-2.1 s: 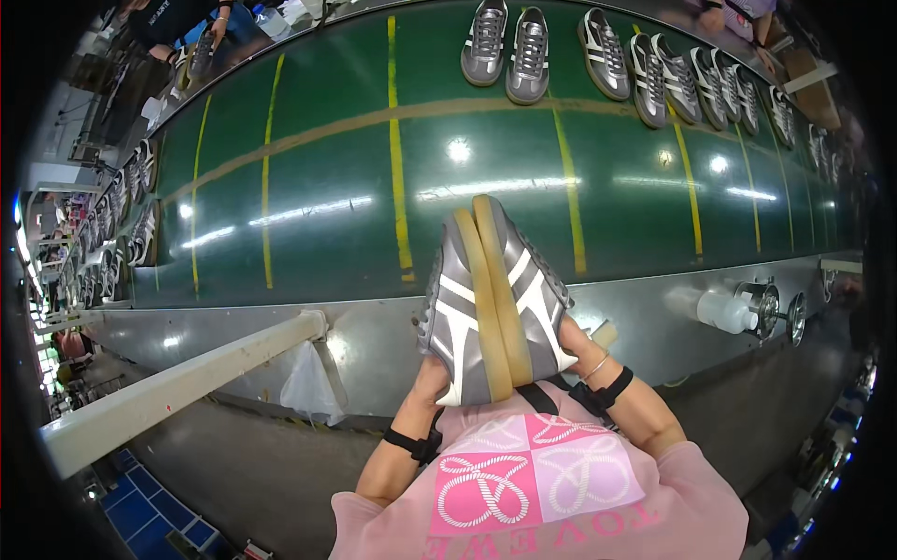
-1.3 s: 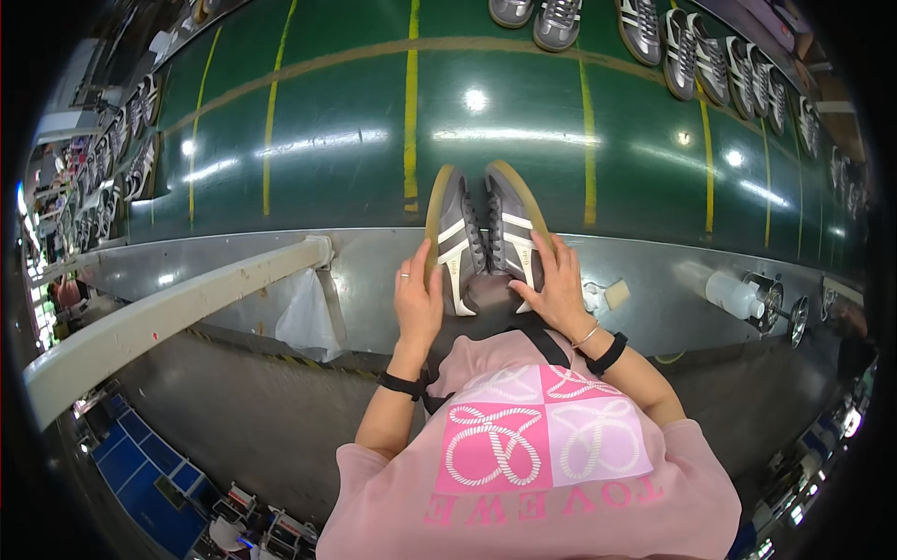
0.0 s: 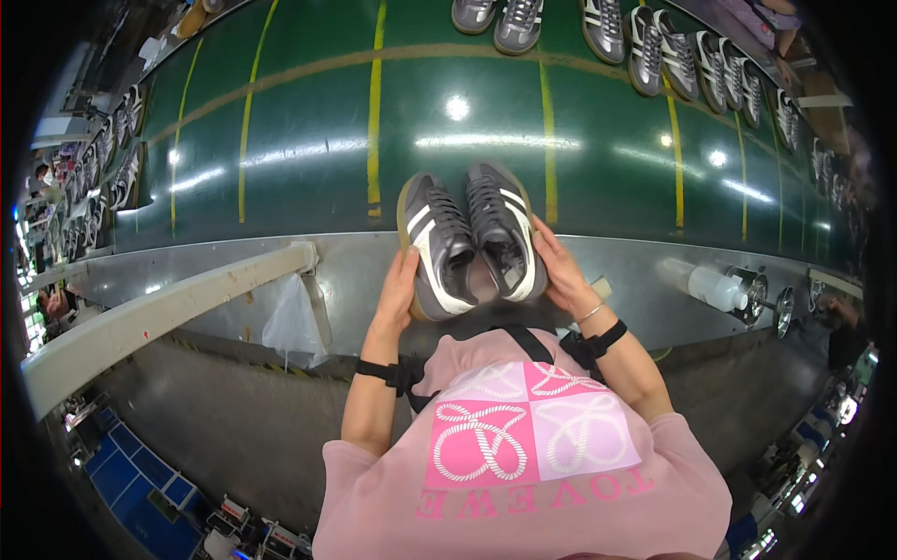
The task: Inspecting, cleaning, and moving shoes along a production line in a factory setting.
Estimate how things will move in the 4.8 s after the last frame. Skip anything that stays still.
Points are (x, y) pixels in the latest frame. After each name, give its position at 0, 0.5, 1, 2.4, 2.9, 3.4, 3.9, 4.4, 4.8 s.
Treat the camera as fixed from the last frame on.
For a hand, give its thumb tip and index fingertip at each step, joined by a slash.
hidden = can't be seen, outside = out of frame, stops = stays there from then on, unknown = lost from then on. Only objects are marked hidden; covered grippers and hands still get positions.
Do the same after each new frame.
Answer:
grey sneaker with white stripes: (437, 245) (455, 239) (426, 159) (405, 141) stops
grey sneaker with white stripes: (505, 231) (511, 227) (485, 146) (455, 116) stops
grey sneaker with white stripes: (520, 21) (520, 21) (520, 21) (518, 31) (568, 52) (502, 263) (506, 259) (502, 257) (512, 261)
grey sneaker with white stripes: (474, 13) (474, 13) (474, 13) (485, 4) (548, 7) (539, 303) (547, 296) (555, 296) (555, 296)
left hand: (415, 248)/(423, 242) (422, 238)/(455, 231) (395, 186)/(421, 177) (466, 236)/(458, 226) (473, 227)/(463, 219) (423, 206)/(430, 204) (488, 224)/(484, 222) (521, 199)/(484, 188) (516, 178)/(494, 163)
right hand: (530, 237)/(523, 219) (542, 228)/(509, 231) (527, 169)/(509, 153) outside (590, 23)/(584, 13) (554, 276)/(550, 273) (582, 323)/(570, 327) (600, 358)/(593, 351) (609, 322)/(622, 303)

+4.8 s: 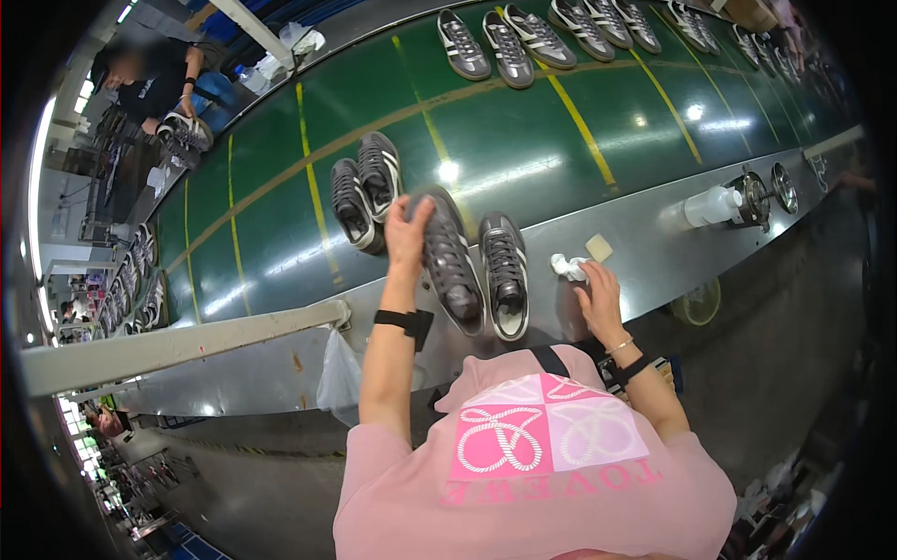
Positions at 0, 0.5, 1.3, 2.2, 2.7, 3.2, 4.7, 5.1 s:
grey sneaker with white stripes: (448, 262) (482, 189) (561, 186) (447, 220) (478, 265) stops
grey sneaker with white stripes: (503, 274) (503, 274) (503, 274) (503, 274) (503, 274) (513, 270) (587, 218) (580, 216)
small white cleaning cloth: (568, 266) (556, 262) hidden (603, 244) (788, 197) (771, 185) hidden hidden
left hand: (428, 199)/(417, 197) (458, 148)/(419, 143) (524, 166)/(496, 144) (384, 169)/(390, 171) (465, 228)/(451, 214) (497, 237)/(481, 213) (594, 194)/(573, 173) (592, 188)/(570, 168)
right hand: (581, 290)/(583, 267) (562, 275)/(557, 258) (504, 271)/(503, 265) (616, 264)/(613, 247) (788, 204)/(792, 196) (774, 190)/(772, 191) (564, 285)/(562, 283) (565, 282)/(563, 277)

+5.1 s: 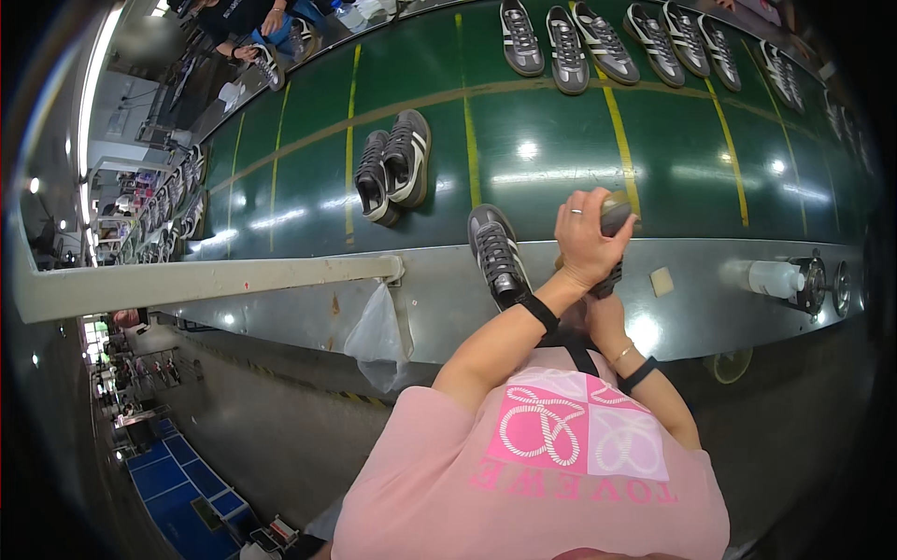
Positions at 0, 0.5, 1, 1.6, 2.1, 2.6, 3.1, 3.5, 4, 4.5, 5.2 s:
grey sneaker with white stripes: (498, 255) (498, 255) (498, 255) (515, 255) (514, 222) (459, 121) stops
grey sneaker with white stripes: (607, 245) (613, 241) (572, 242) (570, 260) (562, 241) (512, 118) (495, 121) stops
grey sneaker with white stripes: (605, 43) (605, 43) (605, 43) (605, 43) (605, 43) (605, 43) (602, 55) (604, 51) (640, 84) (589, 263) (627, 251)
grey sneaker with white stripes: (655, 43) (655, 43) (655, 43) (655, 43) (655, 43) (655, 43) (655, 43) (649, 45) (690, 125) (590, 316) (665, 314)
small white cleaning cloth: hidden hidden (618, 306) (626, 287) (627, 274) (624, 246) (622, 255) (621, 255) (635, 241) (650, 245) (659, 295)
left hand: (629, 219)/(610, 193) (638, 221)/(619, 193) (585, 190)/(558, 169) (557, 308)/(533, 263) (542, 260)/(535, 218) (550, 91)/(541, 70) (609, 37)/(603, 13) (611, 38)/(615, 28) (626, 126)/(635, 125) (574, 288)/(586, 286) (614, 208)/(586, 191)
right hand: (584, 299)/(584, 293) (586, 300)/(585, 291) (627, 314)/(621, 298) (632, 293)/(631, 279) (633, 281)/(632, 267) (630, 257)/(628, 242) (626, 264)/(625, 251) (627, 268)/(625, 253) (638, 256)/(639, 238) (653, 251)/(653, 239) (663, 301)/(662, 288)

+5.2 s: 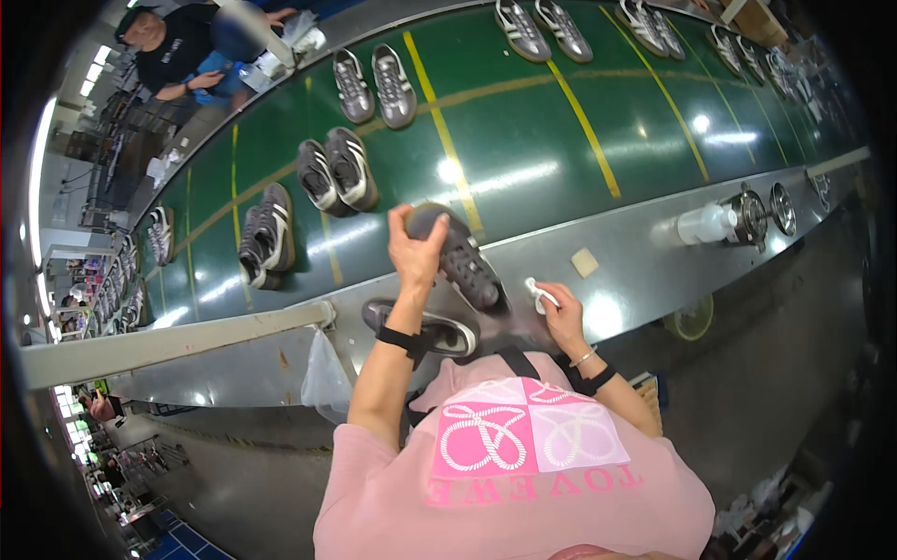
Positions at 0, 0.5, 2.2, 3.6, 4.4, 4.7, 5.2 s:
grey sneaker with white stripes: (460, 259) (502, 252) (480, 266) (480, 266) (480, 266) (480, 266) (504, 258)
grey sneaker with white stripes: (428, 330) (428, 330) (428, 330) (462, 201) (461, 201) (425, 227) (463, 284)
small white cleaning cloth: (538, 293) hidden (563, 282) (501, 273) (507, 269) (551, 264) (581, 265)
left hand: (443, 220)/(414, 212) (519, 239)/(497, 221) (425, 249)/(401, 241) (472, 169)/(433, 155) (466, 168)/(430, 155) (381, 192)/(361, 196) (467, 300)/(430, 279)
right hand: (545, 298)/(539, 285) (513, 311)/(508, 307) (571, 286)/(564, 275) (512, 278)/(502, 270) (520, 273)/(507, 265) (564, 267)/(550, 257) (538, 286)/(531, 258)

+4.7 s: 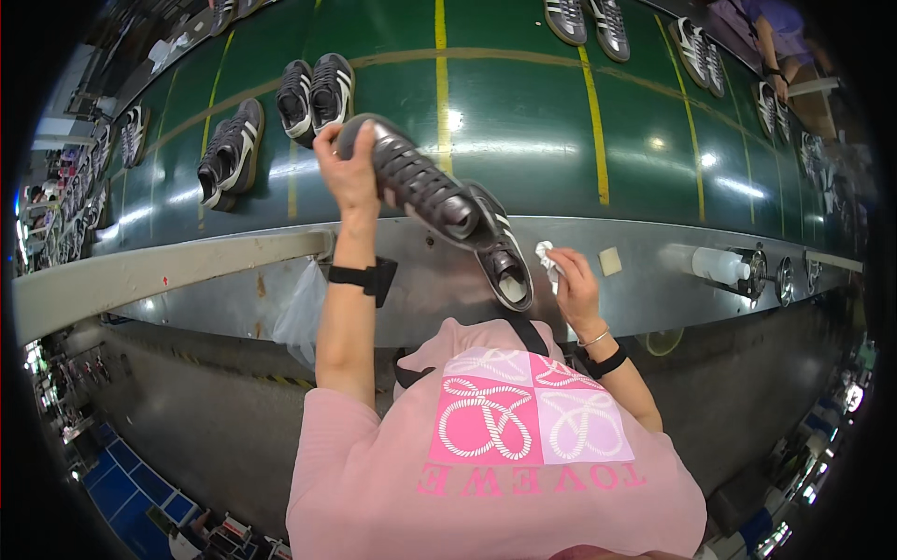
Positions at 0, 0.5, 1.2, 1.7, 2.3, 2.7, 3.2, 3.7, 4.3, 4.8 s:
grey sneaker with white stripes: (500, 255) (506, 249) (519, 253) (520, 247) (488, 257) (481, 223) (506, 159) (518, 103) stops
grey sneaker with white stripes: (416, 182) (441, 254) (456, 239) (456, 236) (438, 248) (431, 220) (455, 162) (475, 99) stops
small white cleaning cloth: (548, 262) (592, 271) stops
left hand: (373, 125)/(347, 125) (440, 272)/(404, 237) (430, 240)/(427, 224) (425, 232)/(425, 217) (448, 257)/(417, 245) (444, 243)/(419, 225) (457, 183)/(431, 162) (490, 221)/(492, 214) (498, 219)/(498, 212) (432, 145)/(432, 143)
right hand: (561, 269)/(549, 254) (523, 277)/(524, 244) (537, 223)/(525, 212) (531, 214)/(513, 218) (499, 253)/(508, 239) (493, 262)/(496, 239) (519, 171)/(536, 155) (497, 233)/(493, 255) (501, 224)/(494, 266) (508, 225)/(500, 267)

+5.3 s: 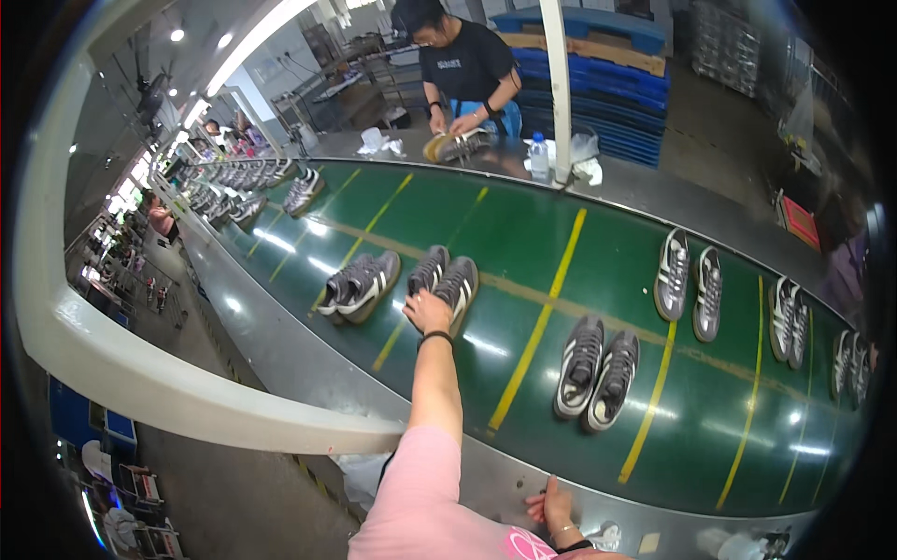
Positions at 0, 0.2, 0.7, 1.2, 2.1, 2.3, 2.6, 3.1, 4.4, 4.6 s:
grey sneaker with white stripes: (426, 277) (423, 285) (457, 347) (485, 466) (480, 486) (482, 494) (483, 518) (474, 535) (467, 555) (461, 547)
grey sneaker with white stripes: (455, 291) (455, 297) (501, 347) (518, 493) (519, 502) stops
small white cleaning cloth: (605, 536) (605, 536) (605, 536) (605, 536) (605, 536) (605, 536) (605, 536) (605, 536) (516, 549) outside
left hand: (435, 301)/(423, 291) (439, 310)/(432, 309) (492, 348)/(482, 344) (499, 515)/(483, 503) (461, 544)/(462, 531) (460, 543)/(462, 523) (464, 548)/(468, 529) outside/(465, 540) outside outside
right hand: (555, 476)/(529, 504) (556, 477)/(531, 505) (565, 469)/(542, 497) (574, 529)/(552, 524) unknown

